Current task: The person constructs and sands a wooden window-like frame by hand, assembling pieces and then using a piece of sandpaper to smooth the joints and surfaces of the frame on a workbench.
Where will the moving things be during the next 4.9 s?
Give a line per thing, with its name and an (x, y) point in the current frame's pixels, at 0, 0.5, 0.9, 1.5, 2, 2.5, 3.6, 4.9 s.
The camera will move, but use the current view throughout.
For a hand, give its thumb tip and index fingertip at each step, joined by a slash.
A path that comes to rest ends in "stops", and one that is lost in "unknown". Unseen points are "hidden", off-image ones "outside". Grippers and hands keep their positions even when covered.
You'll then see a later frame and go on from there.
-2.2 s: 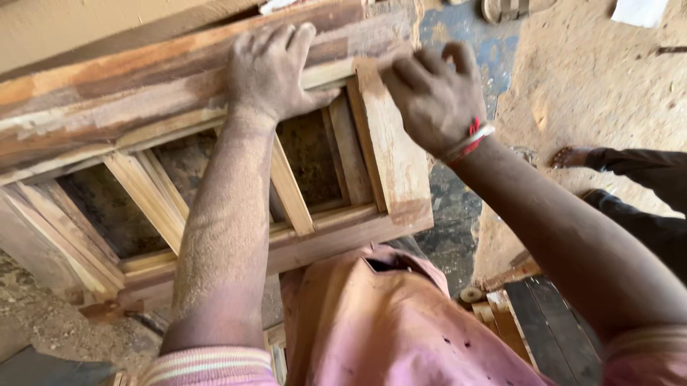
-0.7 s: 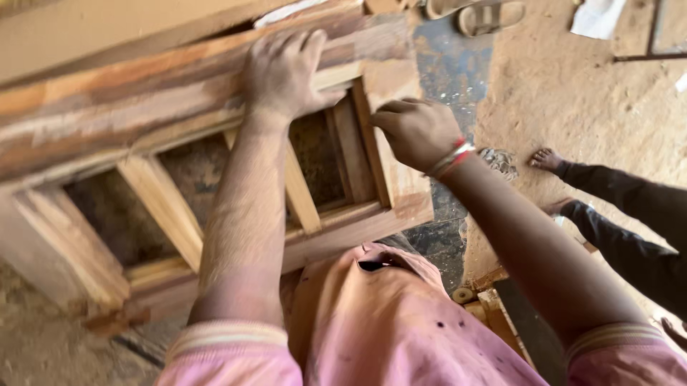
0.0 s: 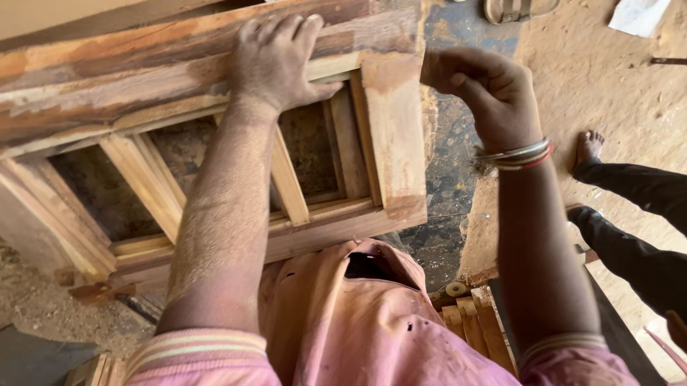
small brown sandpaper piece: (433, 69) (375, 66) (450, 22) (376, 71) (359, 15) (414, 40) (217, 73) (410, 22)
left hand: (340, 90)/(312, 17) (350, 79)/(335, 8) (289, 137)/(256, 83) (261, 233)/(246, 197) (270, 232)/(254, 193) (268, 227)/(252, 191) (272, 223)/(256, 194) (267, 220)/(250, 190)
right hand: (446, 79)/(436, 63) (364, 97)/(371, 60) (430, 36)/(431, 40) (387, 88)/(386, 63) (375, 16)/(369, 15) (408, 51)/(410, 44) (231, 94)/(227, 84) (403, 21)/(390, 19)

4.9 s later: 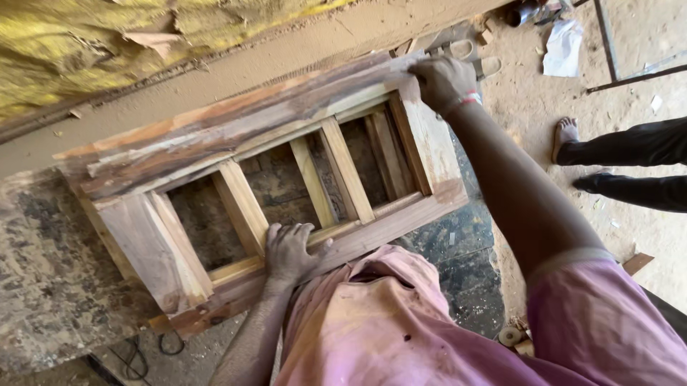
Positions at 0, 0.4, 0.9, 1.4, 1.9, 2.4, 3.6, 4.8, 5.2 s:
small brown sandpaper piece: (414, 71) (429, 103) (430, 134) (421, 142) (433, 105) (413, 197) (287, 105) (199, 153) (214, 191)
wooden frame with brown filler patches: (292, 190) (292, 190) (292, 190) (292, 190) (292, 190) (291, 187) (314, 184) stops
left hand: (330, 241)/(308, 225) (326, 242)/(304, 227) (321, 246)/(298, 234) (310, 254)/(285, 242) (309, 256)/(283, 240) (327, 243)/(294, 238) (179, 281)/(166, 270) (183, 233)/(151, 237) (182, 234)/(153, 238)
right hand: (410, 71)/(400, 72) (433, 94)/(417, 103) (436, 125)/(421, 131) (426, 131)/(415, 139) (439, 105)/(431, 108) (428, 190)/(416, 189) (287, 112)/(280, 108) (218, 158)/(210, 150) (228, 183)/(213, 173)

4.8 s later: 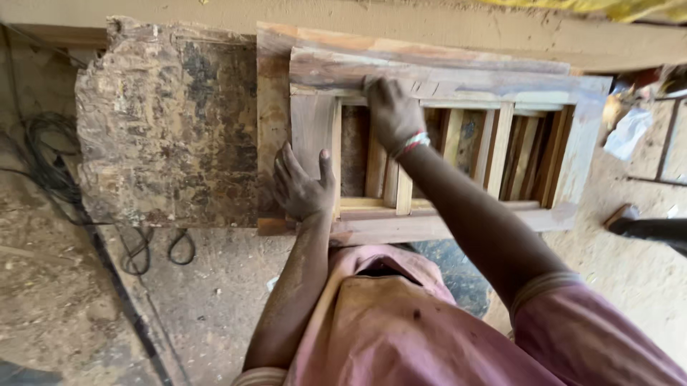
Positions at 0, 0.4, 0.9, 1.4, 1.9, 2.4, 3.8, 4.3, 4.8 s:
small brown sandpaper piece: (370, 84) (370, 124) (434, 90) (372, 83) (364, 91) (322, 92) (472, 248) (460, 265) (397, 289)
right hand: (389, 96)/(380, 86) (388, 122)/(376, 108) (444, 92)/(441, 88) (372, 98)/(359, 87) (355, 99)/(348, 90) (335, 102)/(324, 85) (471, 253)/(468, 246) (459, 268)/(456, 261) (394, 292)/(391, 282)

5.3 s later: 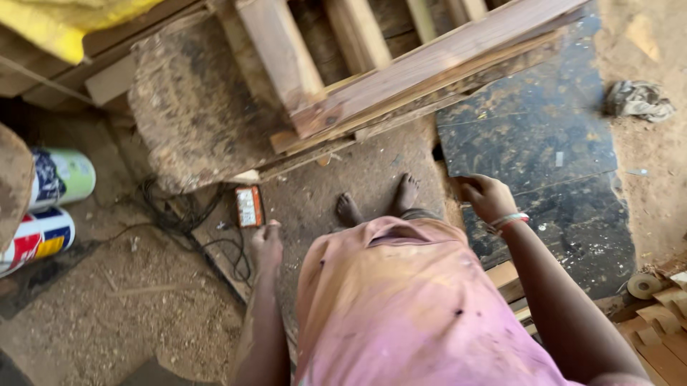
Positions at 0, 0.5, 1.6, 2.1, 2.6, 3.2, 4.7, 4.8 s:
small brown sandpaper piece: (459, 189) (482, 201) (526, 161) (524, 242) (499, 217) (503, 229) (516, 225) (513, 233)
wooden frame with brown filler patches: (413, 11) (413, 11) outside outside (389, 3) (385, 5) outside outside
left hand: (274, 221)/(278, 230) (277, 258)/(278, 261) (430, 103)/(414, 47) (426, 95)/(421, 42) outside outside (417, 67)/(410, 28) (410, 79)/(402, 34)
right hand: (465, 185)/(463, 178) (486, 204)/(485, 194) (528, 159)/(526, 154) (527, 239)/(522, 236) (501, 212)/(498, 211) (509, 227)/(505, 227) (519, 222)/(517, 221) (518, 232)/(515, 230)

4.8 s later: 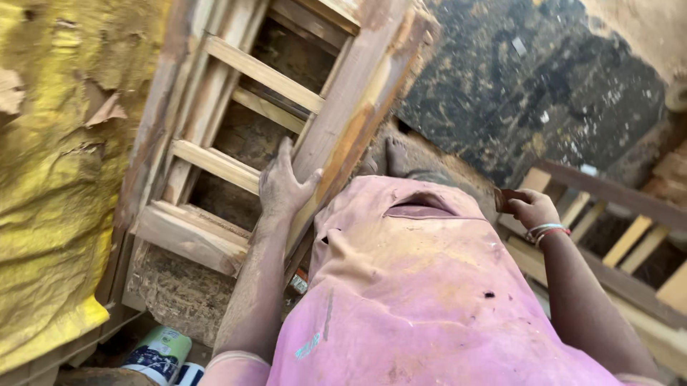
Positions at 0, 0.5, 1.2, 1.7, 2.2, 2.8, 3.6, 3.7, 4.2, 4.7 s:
small brown sandpaper piece: (506, 200) (501, 243) (514, 231) (568, 204) (494, 121) (509, 140) (429, 224) (422, 232) (385, 255) (361, 284)
wooden frame with brown filler patches: (242, 120) (254, 127) (261, 137) stops
pale wooden frame with dark rails: (601, 231) (601, 231) (601, 231) (601, 231) (595, 232) (575, 234) (531, 224) (524, 223) (586, 182) (336, 79)
left hand: (321, 173)/(285, 140) (318, 176)/(288, 151) (434, 216)/(434, 205) (547, 212)/(538, 215) (495, 138)/(483, 137) (504, 159)/(488, 159) (431, 245)/(422, 245) (425, 252)/(417, 252) (393, 266)/(395, 267) (363, 276)/(367, 271)
right hand: (508, 200)/(506, 194) (505, 243)/(501, 232) (519, 235)/(518, 227) (580, 224)/(574, 215) (680, 265)/outside (633, 256)/(672, 275) (629, 193)/(572, 193) (609, 192)/(561, 197) (620, 174)/(580, 177) (241, 236)/(253, 160)

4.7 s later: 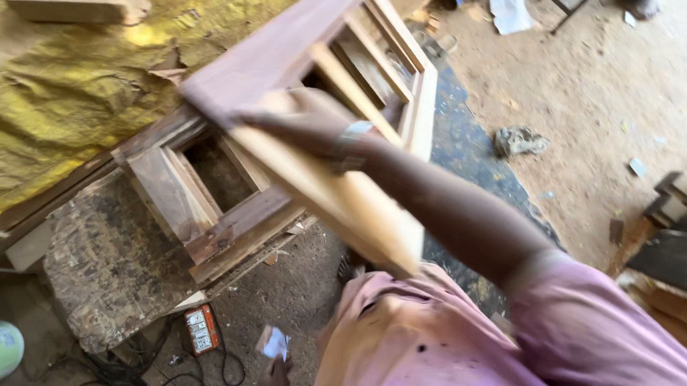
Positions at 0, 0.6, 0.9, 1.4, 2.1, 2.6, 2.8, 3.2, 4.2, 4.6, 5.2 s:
small brown sandpaper piece: (274, 343) outside (280, 365) (287, 348) (291, 347) (269, 328) (289, 353) (305, 337) (302, 385) outside outside
pale wooden frame with dark rails: (349, 118) (291, 103) (308, 114) (309, 121) (283, 122) (294, 109) (272, 129) (280, 131) (263, 122) (199, 164) (158, 208)
left hand: (280, 333)/(286, 333) (261, 352)/(269, 350) (289, 377)/(294, 374) (297, 357)/(303, 353) (301, 355)/(306, 351) (279, 333)/(281, 325) (297, 352)/(299, 347) (313, 336)/(315, 332) outside/(315, 380) outside outside
right hand: (246, 120)/(274, 109) (230, 157)/(229, 147) (339, 107)/(348, 90) (340, 125)/(360, 115) (365, 172)/(327, 155) (262, 52)/(253, 25) (243, 93)/(236, 71) (309, 113)/(310, 75) (300, 130)/(295, 94) (237, 243)/(210, 207) (129, 347)/(125, 342)

